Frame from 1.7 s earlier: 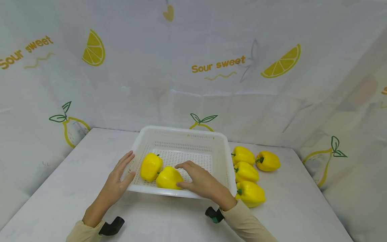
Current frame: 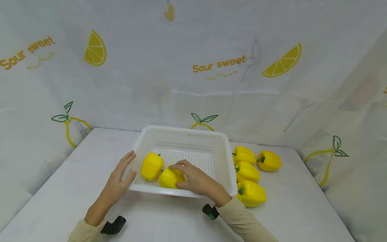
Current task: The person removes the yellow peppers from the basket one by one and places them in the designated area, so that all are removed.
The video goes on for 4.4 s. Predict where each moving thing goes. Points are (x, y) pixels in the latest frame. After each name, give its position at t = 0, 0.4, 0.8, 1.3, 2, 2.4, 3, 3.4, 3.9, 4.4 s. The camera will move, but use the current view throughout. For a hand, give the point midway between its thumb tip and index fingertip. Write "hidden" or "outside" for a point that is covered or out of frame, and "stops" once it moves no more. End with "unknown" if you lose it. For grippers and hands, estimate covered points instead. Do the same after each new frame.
yellow bell pepper: (172, 178) (174, 178) (175, 177) (178, 178) (181, 178) (180, 175) (179, 173) (179, 172) (185, 170) (195, 169)
right hand: (176, 177) (178, 176) (181, 174) (178, 178) (181, 176) (181, 175) (180, 174) (180, 173) (186, 171) (196, 170)

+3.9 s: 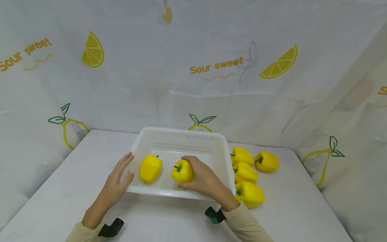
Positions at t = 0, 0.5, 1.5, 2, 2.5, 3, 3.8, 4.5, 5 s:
yellow bell pepper: (183, 171) (193, 170) (213, 170) (219, 169) (225, 168) (234, 166) (246, 165) (259, 166) (265, 167)
right hand: (184, 173) (195, 171) (215, 170) (221, 170) (227, 169) (237, 167) (250, 164) (262, 165) (270, 166)

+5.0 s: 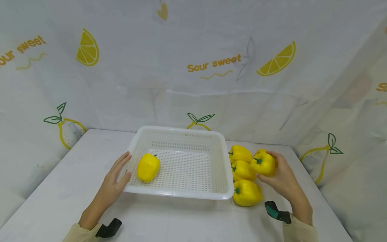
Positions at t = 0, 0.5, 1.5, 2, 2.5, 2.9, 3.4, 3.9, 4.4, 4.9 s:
yellow bell pepper: (264, 165) (268, 166) (270, 172) stops
right hand: (269, 164) (273, 166) (273, 173) (273, 176) (272, 173) (273, 173) (272, 172) (271, 172) (271, 171) (272, 168)

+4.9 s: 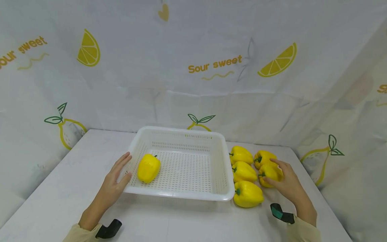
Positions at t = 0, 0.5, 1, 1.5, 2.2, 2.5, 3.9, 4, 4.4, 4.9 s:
right hand: (272, 170) (269, 166) (263, 165) (257, 164) (243, 166) (236, 165) (201, 154) (199, 152) (190, 152) (183, 152)

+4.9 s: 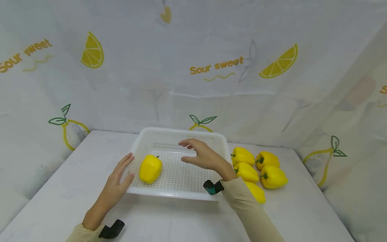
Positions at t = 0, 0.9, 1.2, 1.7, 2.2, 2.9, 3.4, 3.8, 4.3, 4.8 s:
yellow bell pepper: (151, 169) (151, 169) (151, 169) (151, 169) (151, 169) (150, 169) (150, 170) (151, 171) (154, 169) (162, 165)
right hand: (185, 153) (170, 157) (167, 158) (162, 161) (159, 162) (157, 165) (157, 166) (159, 168) (158, 166) (159, 163)

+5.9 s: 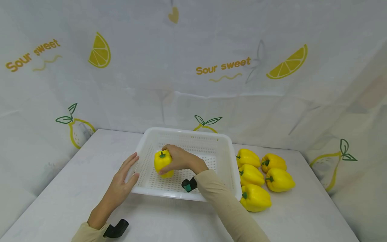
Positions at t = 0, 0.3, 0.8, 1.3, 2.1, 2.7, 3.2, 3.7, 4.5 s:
yellow bell pepper: (164, 163) (165, 161) (168, 161) (170, 162) (179, 161) (188, 163) (199, 164) (208, 169) (226, 175)
right hand: (164, 162) (164, 161) (167, 160) (169, 161) (179, 161) (188, 164) (200, 163) (208, 168) (226, 174)

